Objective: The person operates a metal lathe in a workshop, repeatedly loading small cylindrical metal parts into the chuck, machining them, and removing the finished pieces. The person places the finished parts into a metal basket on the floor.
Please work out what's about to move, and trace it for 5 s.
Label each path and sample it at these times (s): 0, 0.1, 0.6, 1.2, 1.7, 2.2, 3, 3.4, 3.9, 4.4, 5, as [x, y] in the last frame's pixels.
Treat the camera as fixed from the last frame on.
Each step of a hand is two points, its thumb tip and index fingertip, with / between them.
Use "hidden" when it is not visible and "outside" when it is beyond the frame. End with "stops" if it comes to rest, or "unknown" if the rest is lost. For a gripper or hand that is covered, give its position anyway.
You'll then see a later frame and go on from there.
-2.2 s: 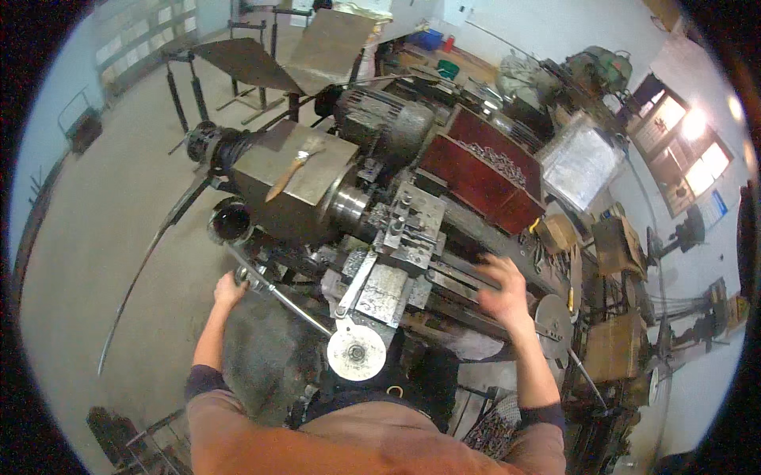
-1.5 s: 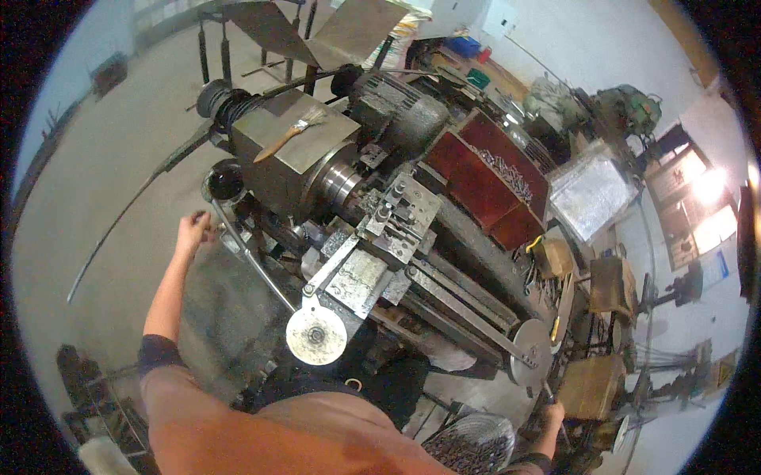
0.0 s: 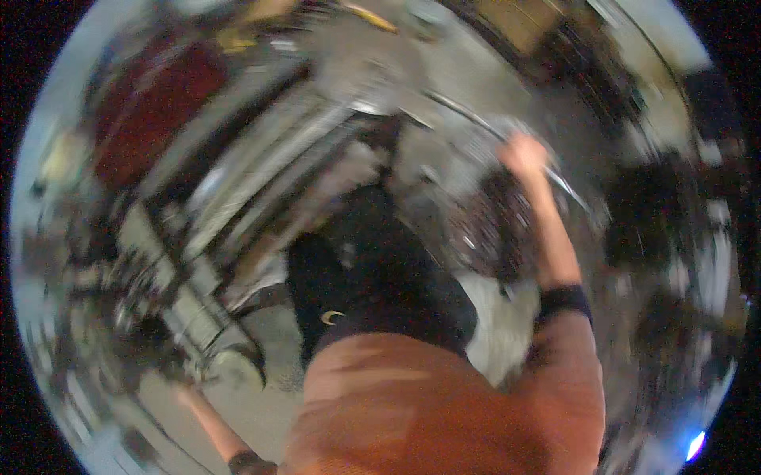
steel lever with pale disc: hidden [215, 373] [228, 357] [224, 357] [231, 377] [259, 404] [243, 409] stops
steel lever with grey disc: [505, 140] [510, 147] [509, 139] [515, 77] [505, 92] [498, 120] [498, 96] [501, 60] [505, 80] stops
long steel clamping lever: [175, 450] [175, 450] [175, 450] [175, 450] [175, 450] [175, 450] [175, 450] [175, 450] [175, 450] [175, 450] [166, 428]
small metal switch handle: hidden hidden hidden hidden [196, 370] [196, 370] [196, 370] [196, 370] [202, 351] [199, 362] [199, 371]
left hand: [176, 378]/[181, 373] [171, 372]/[178, 368] [182, 361]/[183, 360] [181, 360]/[185, 358] [199, 399]/[197, 397] [243, 434]/[242, 435] [234, 433]/[236, 434] [236, 432]/[236, 433] [211, 344]/[210, 348] [209, 361]/[203, 361] [207, 452]/[221, 453]
right hand: [504, 146]/[512, 145] [509, 153]/[520, 147] [523, 151]/[530, 139] [513, 73]/[521, 70] [519, 92]/[527, 91] [525, 128]/[535, 128] [520, 97]/[532, 94] [505, 62]/[517, 55] [492, 132]/[492, 118] [307, 79]/[287, 66] [142, 285]/[139, 271]

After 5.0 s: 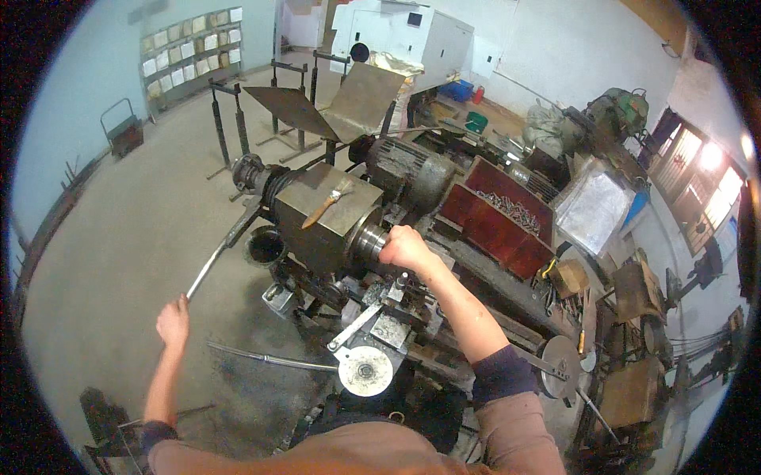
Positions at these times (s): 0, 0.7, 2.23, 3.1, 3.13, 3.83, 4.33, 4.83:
steel lever with grey disc: [596, 413] [596, 413] [596, 413] [596, 413] [596, 413] [596, 413] [590, 416] [564, 436]
long steel clamping lever: [216, 255] [204, 288] [179, 249] [191, 255] stops
small cylindrical metal part: hidden [403, 272] [398, 257] hidden hidden hidden hidden hidden
left hand: [183, 297]/[181, 310] [392, 268]/[405, 279] [157, 267]/[156, 266] [275, 300]/[285, 289] [275, 300]/[284, 289] [251, 302]/[253, 296] [219, 337]/[218, 338] [213, 319]/[213, 317]
right hand: [386, 254]/[391, 247] [406, 310]/[400, 280] [403, 265]/[402, 256] [571, 375]/[571, 367] [575, 379]/[575, 372] [587, 410]/[594, 402] [581, 416]/[592, 412] [554, 447]/[561, 447]

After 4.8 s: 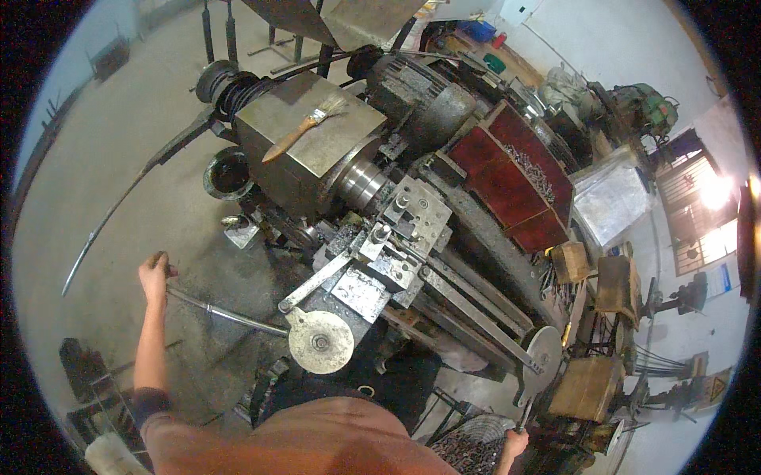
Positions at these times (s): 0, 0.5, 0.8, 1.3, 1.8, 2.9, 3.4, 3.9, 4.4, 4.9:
steel lever with pale disc: [228, 315] [228, 305] [226, 301] [259, 264] stops
steel lever with grey disc: [523, 424] [519, 424] [533, 416] [528, 421] [533, 419] [555, 419] stops
long steel clamping lever: [126, 194] [126, 194] [126, 194] [126, 194] [126, 194] [126, 194] [126, 194] [154, 199] [156, 225] [156, 225]
small cylindrical metal part: hidden hidden hidden hidden hidden hidden hidden hidden [400, 296] [417, 368]
left hand: [163, 255]/[164, 252] [164, 245]/[163, 239] [167, 251]/[161, 244] [229, 188]/[226, 179] [226, 189]/[221, 180] [241, 226]/[235, 225] [196, 203]/[194, 194] [146, 243]/[133, 249] [218, 271]/[216, 252] [405, 373]/[421, 360]
right hand: [511, 431]/[517, 432] [510, 430]/[516, 430] [527, 422]/[536, 423] [519, 427]/[524, 431] [526, 423]/[532, 426] [505, 403]/[509, 398] [461, 263]/[463, 233] [371, 203]/[373, 194] [406, 346]/[398, 302] [427, 415]/[408, 373]

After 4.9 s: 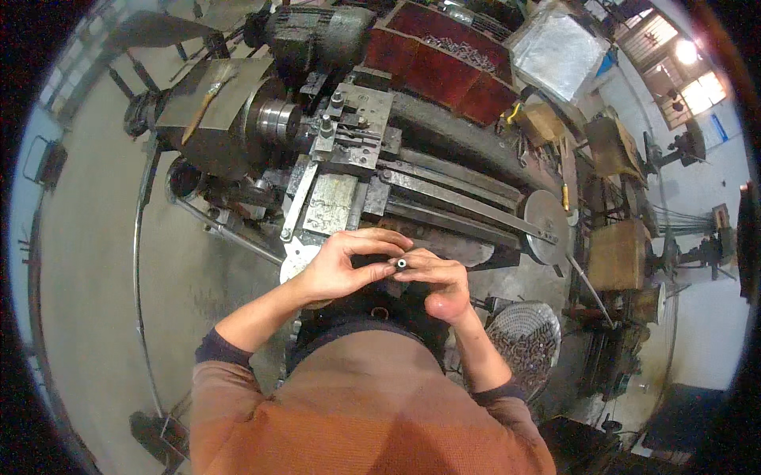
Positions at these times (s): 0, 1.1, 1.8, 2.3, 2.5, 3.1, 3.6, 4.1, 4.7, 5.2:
small cylindrical metal part: hidden hidden hidden hidden hidden [526, 315] [439, 236] [362, 219] [285, 175] [320, 180]
left hand: [391, 274]/[403, 255] [390, 263]/[401, 248] [269, 220]/[270, 205] [249, 210]/[243, 201] [246, 212]/[241, 204] [248, 206]/[246, 197] [433, 239]/[422, 236] [345, 231]/[340, 220] [231, 219]/[245, 224] [319, 180]/[329, 190]
right hand: [429, 310]/[399, 274] [431, 289]/[403, 263] [461, 139]/[460, 111] [530, 329]/[533, 323] [517, 342]/[520, 339] [516, 323]/[522, 310] [448, 293]/[435, 248] [389, 241]/[374, 225] [319, 196]/[287, 179] [343, 226]/[319, 196]

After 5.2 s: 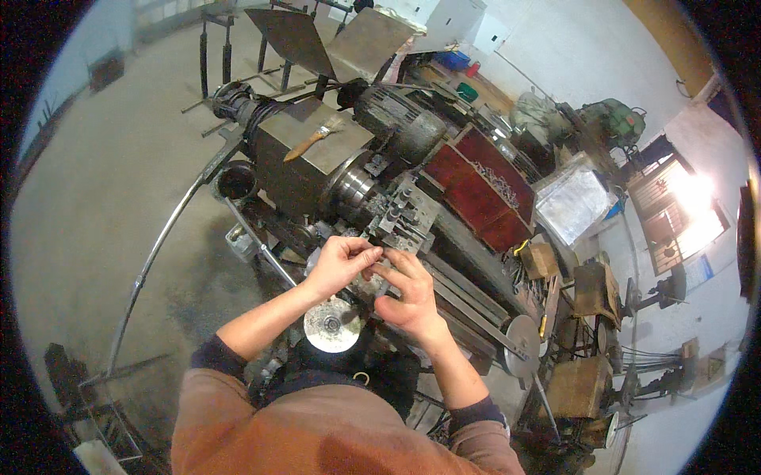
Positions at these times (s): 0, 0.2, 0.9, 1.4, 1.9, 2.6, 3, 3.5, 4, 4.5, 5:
steel lever with pale disc: [264, 251] [264, 251] [264, 251] [264, 251] [264, 251] [264, 251] [278, 268] [278, 268] [284, 271] [256, 279] [246, 307]
steel lever with grey disc: [547, 408] [547, 408] [547, 408] [547, 408] [547, 408] [547, 399] [542, 407] [516, 420] [515, 419] [534, 409] [516, 419]
long steel clamping lever: [164, 234] [164, 234] [172, 225] [138, 188] stops
small cylindrical metal part: [380, 253] [375, 264] [366, 205] [372, 210] hidden hidden hidden hidden hidden hidden hidden
left hand: [380, 252]/[380, 263] [373, 264]/[367, 269] [160, 266]/[147, 266] [110, 210]/[110, 207] [169, 202]/[168, 196] [221, 231]/[217, 224] [240, 203]/[238, 212] [244, 214]/[239, 213] [246, 211]/[243, 211] [200, 229]/[202, 232] [177, 278]/[175, 277]
right hand: [384, 294]/[377, 264] [380, 293]/[372, 274] [375, 217]/[370, 206] [379, 220]/[375, 209] [388, 221]/[382, 200] [534, 386]/[542, 380] [534, 409]/[536, 413] [508, 432]/[512, 434] [507, 430]/[509, 433] [529, 413]/[534, 416] [509, 432]/[511, 438]

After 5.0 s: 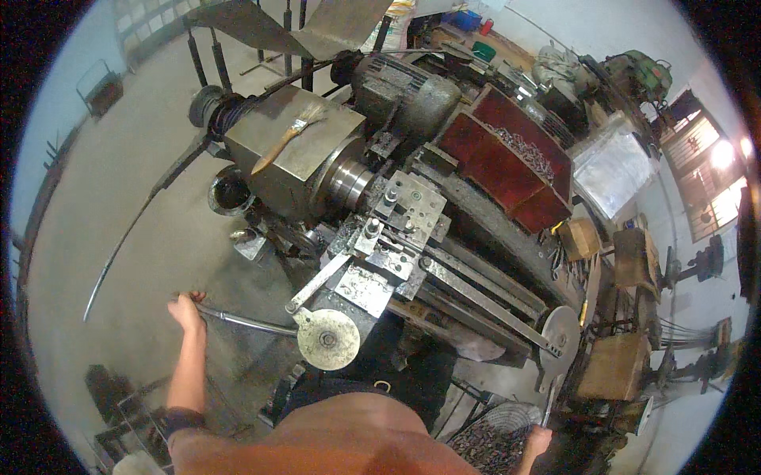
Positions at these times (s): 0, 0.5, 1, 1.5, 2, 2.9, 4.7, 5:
steel lever with grey disc: [546, 418] [549, 417] [580, 399] [582, 407] [582, 407] [582, 407] hidden hidden
long steel clamping lever: [138, 217] [138, 217] [138, 217] [138, 217] [138, 217] [172, 224] [152, 223] [141, 202]
small cylindrical metal part: hidden hidden hidden hidden hidden [362, 187] [367, 195] [378, 192]
left hand: [186, 292]/[184, 291] [186, 284]/[186, 283] [184, 265]/[175, 255] [255, 232]/[249, 234] [243, 240]/[239, 235] [170, 265]/[158, 270] [131, 267]/[130, 263] [115, 229]/[116, 223]
right hand: [539, 428]/[541, 434] [543, 424]/[546, 431] [576, 395]/[584, 394] [525, 409]/[533, 405] [558, 329]/[561, 313] [375, 196]/[371, 183] [372, 199]/[370, 191] [380, 200]/[381, 190]

